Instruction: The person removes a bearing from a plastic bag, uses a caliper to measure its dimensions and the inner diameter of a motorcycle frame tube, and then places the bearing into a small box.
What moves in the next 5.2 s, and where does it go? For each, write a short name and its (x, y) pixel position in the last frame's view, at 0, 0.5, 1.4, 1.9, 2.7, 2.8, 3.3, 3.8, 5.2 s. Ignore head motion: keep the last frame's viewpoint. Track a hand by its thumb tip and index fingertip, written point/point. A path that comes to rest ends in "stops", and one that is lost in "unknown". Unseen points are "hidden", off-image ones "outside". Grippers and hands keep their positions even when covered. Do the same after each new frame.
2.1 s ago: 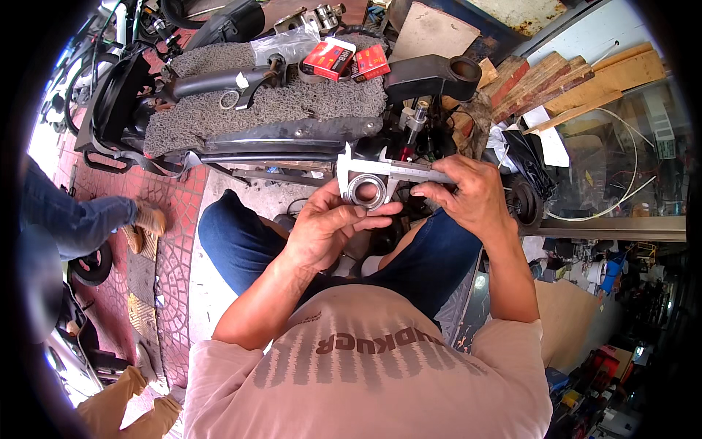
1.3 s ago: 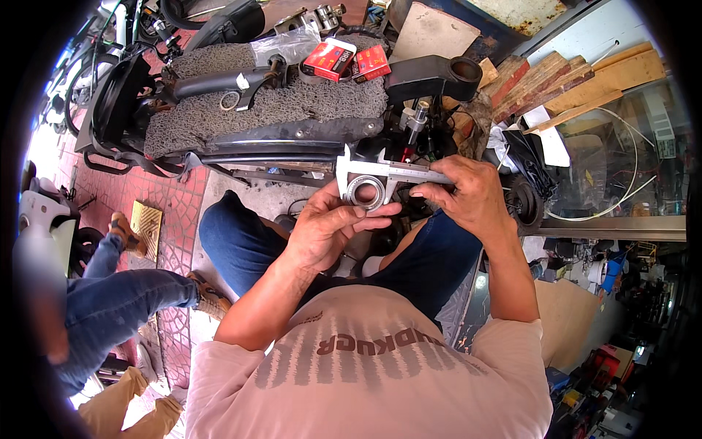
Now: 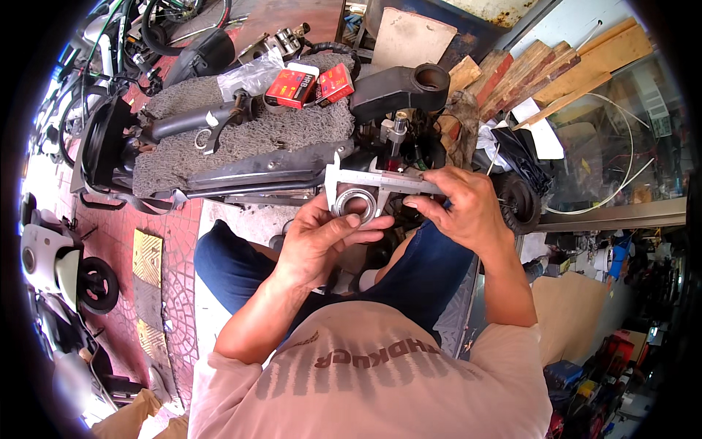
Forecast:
steel vernier caliper: (393, 182) (457, 105) (480, 87) (479, 90) (468, 62) stops
silver ring bearing: (355, 206) (365, 208) (383, 184) (376, 191) (366, 108) (367, 106) (367, 102) (371, 104) (366, 111)
left hand: (353, 218)/(362, 196) (359, 217)/(378, 185) (361, 189)/(397, 162) (359, 169)/(392, 165) (339, 61)/(391, 80) (338, 55)/(394, 77) (343, 40)/(402, 74) (350, 39)/(403, 75) (350, 42)/(398, 78)
right hand: (410, 204)/(426, 180) (474, 139)/(488, 128) (496, 115)/(515, 107) (493, 119)/(512, 108) (486, 86)/(505, 76) (486, 86)/(505, 76) (487, 85)/(504, 71) (489, 84)/(505, 69) (482, 83)/(506, 76)

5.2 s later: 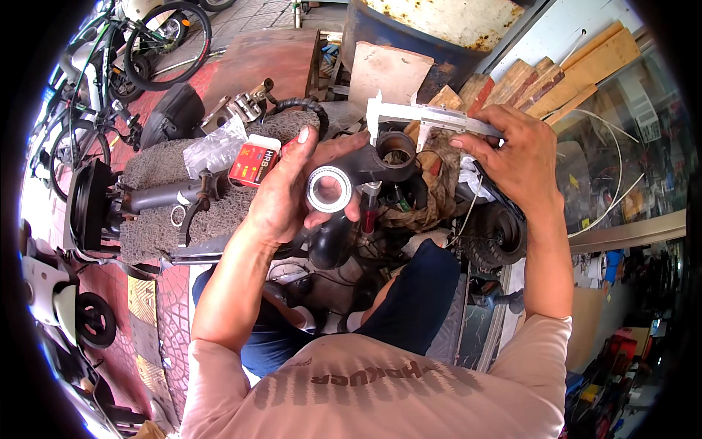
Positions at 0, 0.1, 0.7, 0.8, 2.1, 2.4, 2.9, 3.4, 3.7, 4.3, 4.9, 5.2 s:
left hand: (304, 118)/(364, 142) (306, 121)/(364, 144) (302, 121)/(366, 144) (303, 120)/(366, 144) (301, 120)/(366, 145) (308, 125)/(364, 148) (316, 130)/(365, 149) (317, 132)/(366, 148) (313, 126)/(368, 150) stops

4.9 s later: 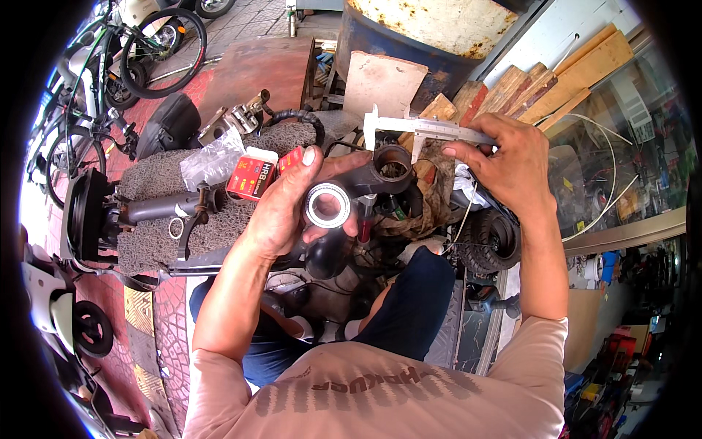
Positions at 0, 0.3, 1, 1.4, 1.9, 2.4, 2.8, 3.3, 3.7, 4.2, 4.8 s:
steel vernier caliper: (430, 127) (429, 127) (429, 126) (429, 128) (430, 127) (429, 127) (431, 126) (401, 154) (360, 209) (364, 215) (499, 236)
silver ring bearing: (327, 205) (327, 206) (328, 207) (326, 207) (327, 207) (328, 207) (329, 207) (331, 241) (319, 264) (323, 267) (342, 293)
left hand: (312, 139)/(364, 162) (312, 141)/(364, 163) (312, 142)/(362, 163) (312, 141)/(364, 164) (311, 141)/(363, 164) (312, 143)/(365, 163) (307, 145)/(362, 163) (270, 200)/(347, 211) (239, 228)/(336, 232) (242, 230)/(342, 235) (328, 264)/(358, 274)
right hand: (450, 150)/(475, 136) (452, 149)/(475, 135) (442, 152)/(480, 137) (451, 150)/(477, 135) (451, 151)/(477, 134) (442, 153)/(479, 138) (448, 149)/(477, 133) (420, 186)/(456, 166) (383, 231)/(409, 210) (381, 240)/(412, 220) (496, 259)/(497, 261)

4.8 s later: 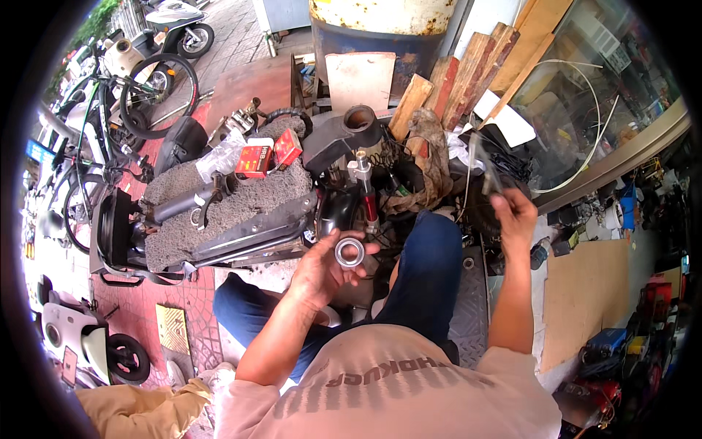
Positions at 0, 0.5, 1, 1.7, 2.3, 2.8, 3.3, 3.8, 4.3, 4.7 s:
steel vernier caliper: (488, 176) (474, 282) (468, 285) (462, 297) (468, 304) hidden hidden hidden hidden hidden
silver ring bearing: (349, 252) (366, 247) (367, 249) (351, 264) (364, 256) (361, 245) (358, 229) (400, 226) (417, 210) (357, 210)
small clear plastic bag: (220, 158) (220, 158) (220, 158) (220, 158) (220, 158) (220, 158) (220, 158) (223, 157) (214, 135) (323, 194)
left hand: (331, 225)/(362, 234) (354, 223)/(378, 231) (354, 231)/(375, 235) (343, 246)/(360, 251) (350, 243)/(368, 251) (362, 224)/(383, 224) (333, 219)/(361, 232) (194, 169)/(194, 148) (188, 116)/(176, 121) (295, 184)/(269, 190)
right hand: (490, 197)/(493, 201) (474, 291)/(471, 304) (462, 299)/(466, 307) (461, 305)/(463, 314) (474, 295)/(477, 297) (400, 258)/(392, 241) (368, 237)/(365, 223) (414, 226)/(406, 213) (433, 213)/(422, 198) (378, 222)/(376, 195)

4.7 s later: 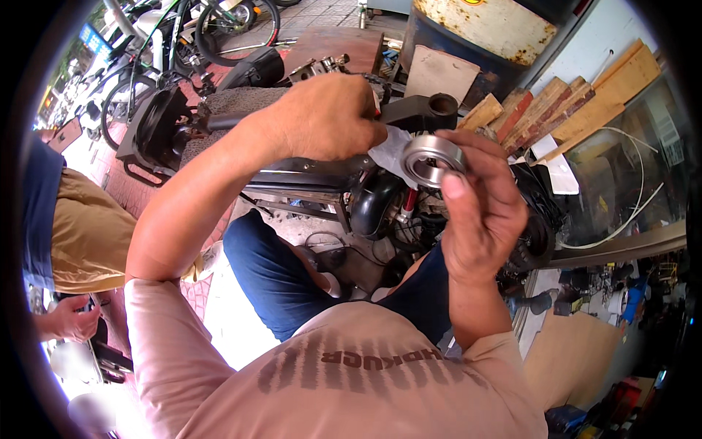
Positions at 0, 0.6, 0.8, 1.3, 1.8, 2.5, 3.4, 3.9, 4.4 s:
silver ring bearing: (432, 161) (405, 191) (413, 195) (415, 207) (378, 247) (388, 234) (390, 216) stops
small clear plastic bag: (391, 151) (391, 200) (394, 212) (399, 227) (383, 242) (395, 228) (390, 223) (391, 224) (389, 219)
left hand: (373, 129)/(345, 127) (399, 169)/(384, 182) (406, 183)/(388, 191) (403, 232)/(412, 227) (391, 223)/(404, 231) (385, 211)/(398, 221) (382, 222)/(401, 209) (388, 218)/(398, 215) (383, 224)/(392, 220)
right hand: (447, 179)/(452, 155) (411, 195)/(419, 184) (411, 204)/(418, 193) (419, 213)/(423, 205) (400, 243)/(412, 225) (405, 229)/(413, 222) (397, 249)/(394, 238) (394, 238)/(402, 222) (394, 235)/(393, 223)

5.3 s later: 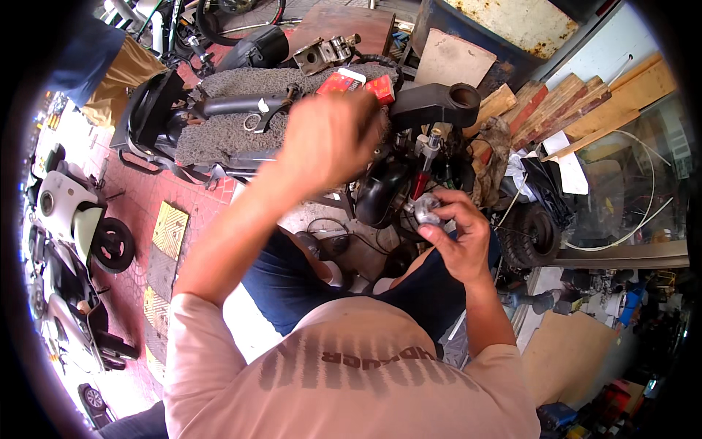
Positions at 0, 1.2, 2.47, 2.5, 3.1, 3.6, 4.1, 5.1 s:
silver ring bearing: (427, 210) (414, 141) (386, 169) (386, 171) hidden hidden hidden hidden
small clear plastic bag: (427, 210) (414, 141) (387, 168) (387, 171) hidden hidden hidden hidden
red HRB bearing box with white flap: (341, 83) (382, 161) (375, 181) (375, 183) (382, 194) (373, 190) (376, 193) (383, 190)
left hand: (378, 129)/(364, 118) (376, 188)/(381, 126) (376, 205)/(376, 142) (377, 205)/(377, 142) (377, 211)/(383, 154) (372, 211)/(368, 168) (378, 210)/(370, 159) (380, 214)/(368, 142)
right hand: (418, 230)/(430, 216) (402, 166)/(419, 146) (399, 175)/(403, 157) (400, 175)/(402, 159) (397, 188)/(393, 178) (390, 191)/(391, 173) (386, 176)/(385, 165) (388, 188)/(379, 161)

